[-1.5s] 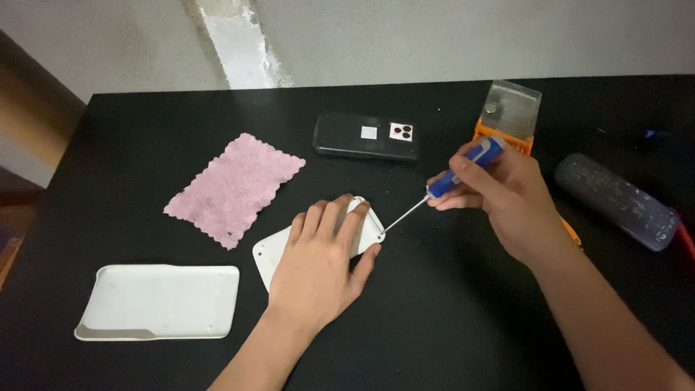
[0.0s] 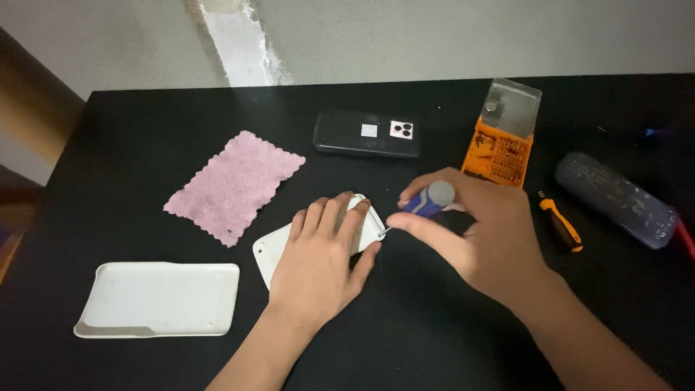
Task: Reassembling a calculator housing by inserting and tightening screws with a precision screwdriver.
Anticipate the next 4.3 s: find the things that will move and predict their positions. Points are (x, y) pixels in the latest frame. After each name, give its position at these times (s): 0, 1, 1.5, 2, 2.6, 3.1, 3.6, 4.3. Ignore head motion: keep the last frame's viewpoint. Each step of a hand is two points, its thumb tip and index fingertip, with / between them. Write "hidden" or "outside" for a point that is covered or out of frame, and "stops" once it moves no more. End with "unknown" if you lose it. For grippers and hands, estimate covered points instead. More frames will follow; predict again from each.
blue precision screwdriver: (421, 204) (408, 202) (405, 206) (392, 207) (402, 211) (399, 208) (400, 203) (407, 206)
left hand: (376, 246)/(367, 205) (392, 234)/(392, 226) (399, 240)/(400, 226) (386, 230)/(402, 229) (388, 229)/(392, 232) (392, 230)/(397, 229) (387, 227)/(399, 223) (387, 231)/(399, 232)
right hand: (394, 225)/(408, 204) (383, 212)/(406, 181) (390, 198)/(426, 176) (402, 211)/(402, 178) (412, 205)/(384, 185) (411, 207)/(380, 176) (414, 195)/(396, 170) (389, 202)/(405, 181)

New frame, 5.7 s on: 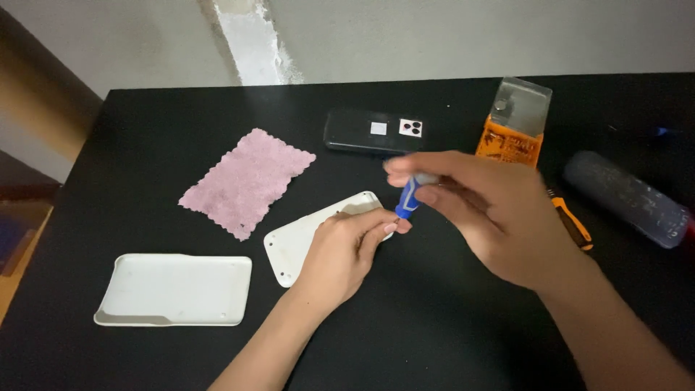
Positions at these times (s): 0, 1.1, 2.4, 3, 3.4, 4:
right hand: (422, 191)/(396, 164) (412, 194)/(405, 168) (388, 210)/(402, 184) (413, 199)/(394, 180) (423, 196)/(407, 175) (404, 196)/(419, 173)

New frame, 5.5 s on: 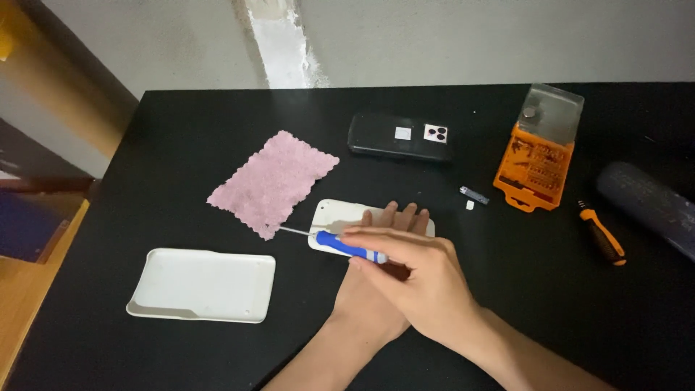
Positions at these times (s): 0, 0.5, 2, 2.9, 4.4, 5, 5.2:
blue precision screwdriver: (338, 242) (329, 242) (547, 226) (497, 246) (485, 250) stops
white calculator body: (371, 230) (375, 227) (373, 220) (379, 218) stops
left hand: (430, 265)/(426, 231) (372, 211)/(369, 189) (399, 279)/(409, 220) (398, 274)/(404, 233) (400, 275)/(404, 233) (400, 275)/(406, 234) (400, 277)/(408, 238)
right hand: (354, 262)/(343, 237) (347, 264)/(338, 232) (613, 216)/(596, 203) (548, 230)/(528, 221) (535, 232)/(515, 222) (536, 233)/(516, 223) (527, 234)/(510, 228)

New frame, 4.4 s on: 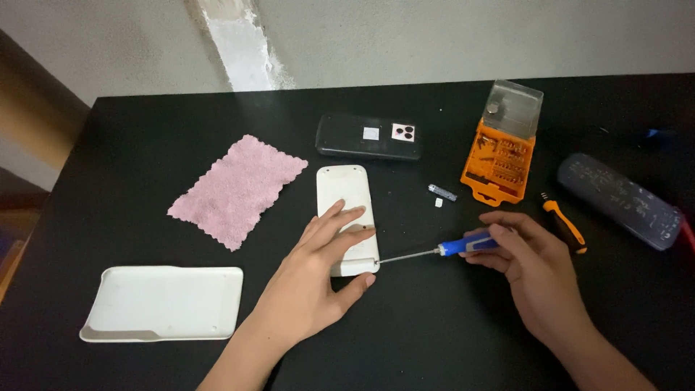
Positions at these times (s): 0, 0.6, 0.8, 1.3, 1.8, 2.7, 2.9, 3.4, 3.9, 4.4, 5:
right hand: (500, 226)/(481, 216) (500, 226)/(482, 218) (492, 228)/(476, 223) (511, 239)/(497, 223) (509, 242)/(495, 225) (505, 245)/(494, 230) (506, 247)/(495, 229) stops

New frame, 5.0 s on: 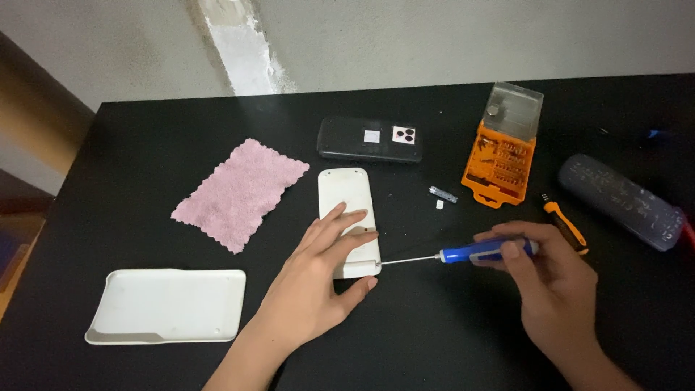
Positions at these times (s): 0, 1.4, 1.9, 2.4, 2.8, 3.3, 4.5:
blue precision screwdriver: (459, 254) (404, 235) (409, 228) (402, 225) (399, 224) (394, 229) (405, 228)
left hand: (372, 281)/(376, 238) (371, 280)/(375, 236) (377, 279)/(391, 250) (376, 255)/(380, 258) (377, 257)/(384, 257) (378, 256)/(383, 262) (383, 261)/(393, 261)
right hand: (510, 252)/(495, 233) (382, 239)/(400, 210) (357, 194)/(420, 213) (387, 206)/(366, 177) (404, 220)/(400, 194) (409, 222)/(368, 206) (392, 225)/(401, 208)

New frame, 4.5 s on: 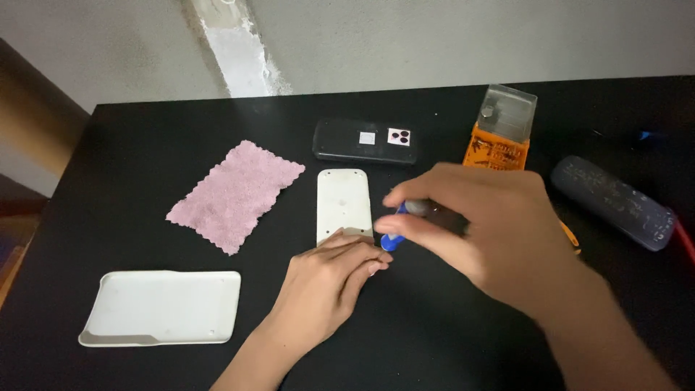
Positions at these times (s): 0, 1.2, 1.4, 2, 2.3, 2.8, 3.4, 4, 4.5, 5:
blue precision screwdriver: (399, 229) (388, 226) (390, 233) (391, 229) (387, 226) (389, 227) (387, 235) (397, 225) (382, 233) (379, 241)
left hand: (377, 262)/(387, 261) (365, 257)/(369, 270) (369, 256)/(374, 271) (369, 257)/(374, 273) (369, 260)/(377, 271) (368, 256)/(375, 273) (368, 278)/(384, 249) (374, 269)/(381, 256) (373, 263)/(374, 263) (371, 281)/(375, 259)
right hand: (386, 226)/(395, 208) (368, 226)/(414, 215) (418, 222)/(373, 200) (401, 229)/(383, 209) (379, 237)/(370, 183) (391, 235)/(369, 184) (390, 240)/(384, 216) (382, 191)/(441, 212) (405, 221)/(374, 201) (399, 230)/(376, 216)

